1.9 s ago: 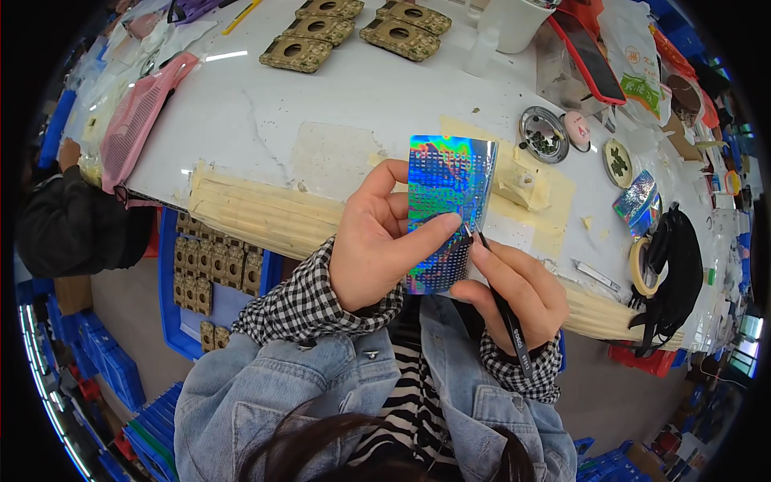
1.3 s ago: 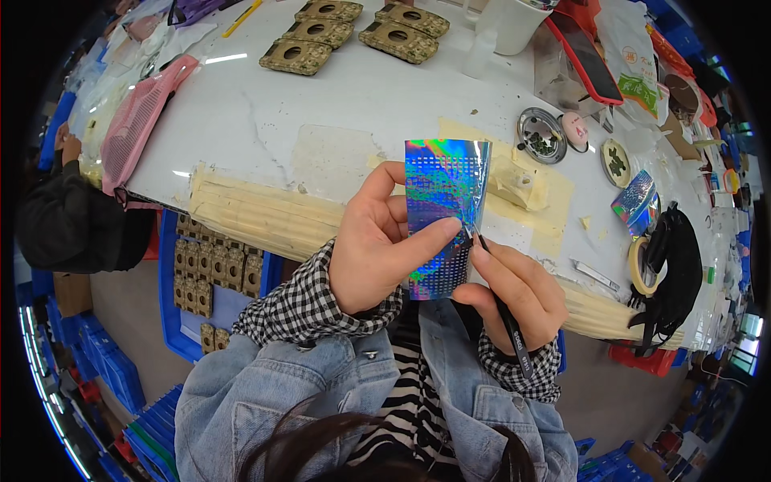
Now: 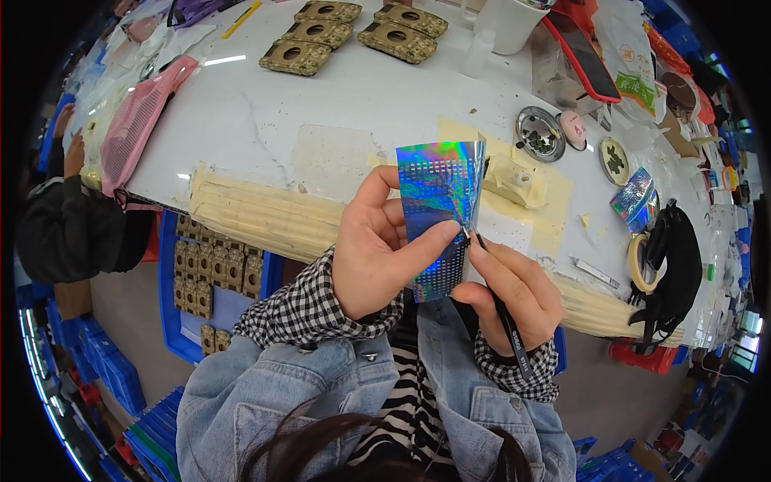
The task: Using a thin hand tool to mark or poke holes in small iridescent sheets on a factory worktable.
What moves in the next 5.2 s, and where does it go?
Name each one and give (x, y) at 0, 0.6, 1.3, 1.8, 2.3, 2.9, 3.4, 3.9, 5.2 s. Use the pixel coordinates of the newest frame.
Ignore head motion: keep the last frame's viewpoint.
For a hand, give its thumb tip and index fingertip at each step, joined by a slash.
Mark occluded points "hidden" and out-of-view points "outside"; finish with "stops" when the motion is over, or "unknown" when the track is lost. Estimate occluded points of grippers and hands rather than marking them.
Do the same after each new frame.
iridescent holographic sticker sheet: (441, 217) (439, 216) (442, 217) (442, 217) (441, 217) (441, 217) (445, 218) (445, 218) (411, 184)
black tweezers: (504, 308) (484, 310) (487, 311) (495, 307) (501, 305) (502, 306) (503, 306) hidden (545, 295)
left hand: (450, 228)/(430, 177) (445, 219)/(430, 177) (448, 221)/(432, 177) (447, 221)/(434, 176) (448, 218)/(436, 176) (446, 221)/(435, 176) (447, 222)/(435, 180) (448, 223)/(436, 181) (397, 190)/(382, 154)
right hand: (450, 293)/(474, 250) (455, 276)/(463, 245) stops

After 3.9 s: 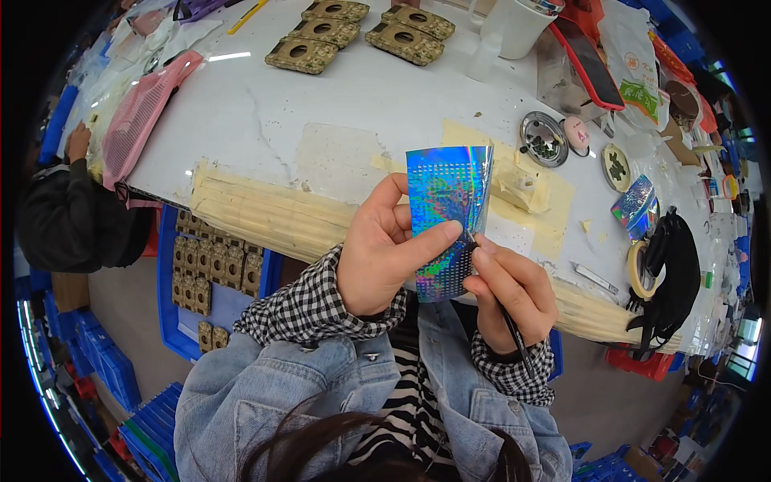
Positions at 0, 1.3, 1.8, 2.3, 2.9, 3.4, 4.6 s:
iridescent holographic sticker sheet: (448, 221) (415, 186) (410, 182) (409, 184) (414, 189) (425, 198) (450, 223)
black tweezers: hidden (545, 299) (530, 297) (545, 301) (526, 302) (555, 306) (511, 308)
left hand: (451, 226)/(440, 184) (401, 192)/(386, 155) (394, 187)/(379, 147) (392, 187)/(379, 149) (398, 192)/(386, 151) (413, 199)/(399, 160) (453, 234)/(435, 176)

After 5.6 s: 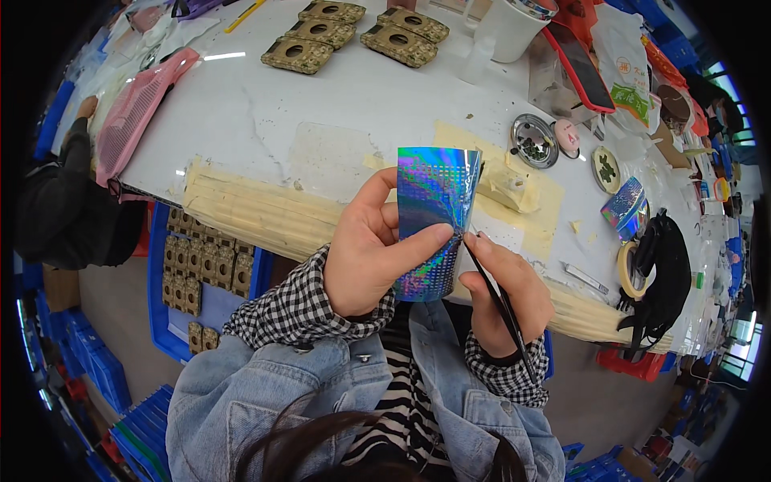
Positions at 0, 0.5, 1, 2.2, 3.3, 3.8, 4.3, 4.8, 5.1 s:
iridescent holographic sticker sheet: (434, 223) (432, 224) (431, 224) (403, 190) (405, 191) (406, 192) (428, 215) (433, 223) (429, 224)
black tweezers: (500, 307) (490, 313) (482, 312) (504, 323) (512, 312) (527, 300) (520, 318) (507, 302) (506, 302)
left hand: (442, 230)/(427, 176) (442, 227)/(428, 175) (442, 229)/(427, 177) (391, 192)/(382, 147) (393, 194)/(380, 150) (394, 195)/(381, 151) (424, 217)/(431, 187) (437, 229)/(442, 193) (434, 231)/(441, 193)
right hand: (453, 275)/(480, 241) (449, 274)/(469, 242) (443, 279)/(458, 249) (482, 289)/(493, 273) (482, 282)/(496, 263) (489, 279)/(505, 264) (471, 304)/(497, 256) (461, 279)/(479, 242) (459, 278)/(475, 240)

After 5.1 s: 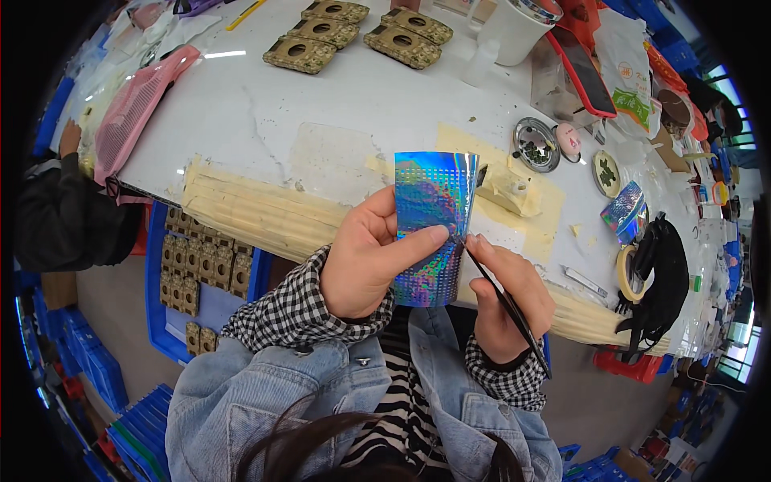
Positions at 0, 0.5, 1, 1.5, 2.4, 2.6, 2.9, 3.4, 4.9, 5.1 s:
iridescent holographic sticker sheet: (432, 228) (431, 228) (431, 228) (430, 227) (429, 225) (432, 225) (423, 207) (401, 195) (430, 231) (430, 232)
black tweezers: (508, 306) (506, 307) (479, 317) (479, 316) (484, 315) (492, 314) (524, 307) (500, 305) stops
left hand: (438, 235)/(445, 196) (439, 235)/(443, 196) (437, 231)/(443, 198) (436, 231)/(441, 195) (436, 229)/(440, 194) (437, 229)/(442, 192) (413, 209)/(418, 172) (390, 197)/(392, 160) (434, 235)/(441, 200) (435, 234)/(439, 199)
right hand: (462, 281)/(478, 245) (463, 278)/(478, 242) (444, 282)/(455, 255) (443, 282)/(454, 253) (445, 284)/(457, 251) (449, 283)/(464, 249) (490, 280)/(503, 254) (482, 274)/(489, 251) (460, 278)/(476, 245) (460, 278)/(475, 245)

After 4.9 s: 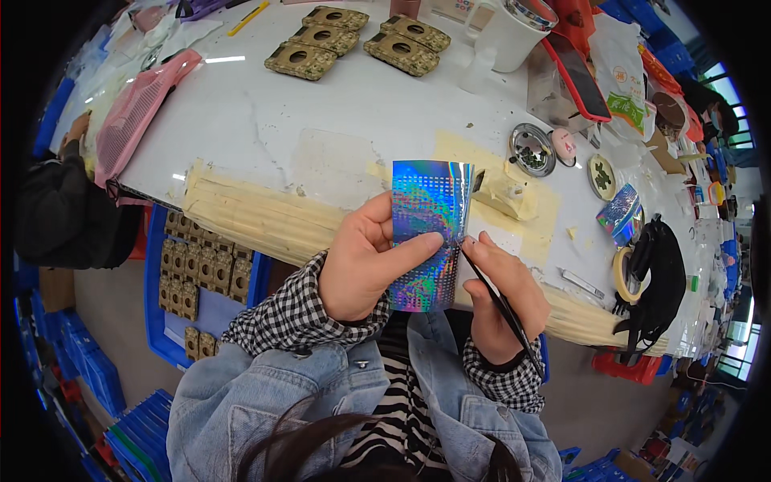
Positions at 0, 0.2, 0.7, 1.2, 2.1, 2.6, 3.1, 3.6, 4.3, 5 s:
iridescent holographic sticker sheet: (429, 235) (429, 235) (428, 234) (426, 235) (426, 236) (427, 237) (430, 226) (402, 204) (409, 209) (438, 237)
black tweezers: (502, 307) (502, 308) (504, 307) (503, 306) (478, 321) (493, 318) (528, 302) (502, 313) (536, 310) (498, 311)
right hand: (459, 280)/(474, 248) (459, 280)/(473, 248) (459, 281)/(476, 248) (458, 283)/(475, 248) (442, 286)/(451, 257) (447, 290)/(459, 257) (493, 280)/(499, 249) (482, 283)/(488, 263) (503, 278)/(511, 258) (452, 291)/(470, 258)

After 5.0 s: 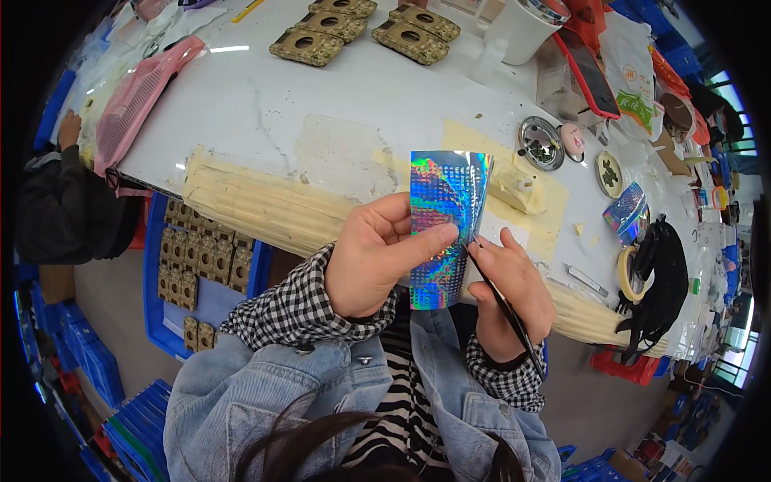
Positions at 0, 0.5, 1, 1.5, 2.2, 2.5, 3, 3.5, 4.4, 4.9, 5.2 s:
iridescent holographic sticker sheet: (446, 228) (444, 229) (449, 228) (445, 228) (442, 229) (443, 230) (444, 231) (430, 214) (404, 184) (409, 189) (415, 190)
black tweezers: (506, 306) (505, 308) (508, 311) (507, 311) (498, 317) (485, 320) (491, 319) (523, 292) (502, 315) (490, 322) (511, 320)
right hand: (459, 285)/(479, 250) (458, 286)/(477, 254) (462, 284)/(482, 251) (461, 282)/(480, 249) (456, 281)/(472, 249) (450, 285)/(459, 254) (450, 286)/(463, 257) (493, 274)/(488, 248) (478, 284)/(487, 265) (476, 286)/(482, 268) (485, 288)/(496, 267)

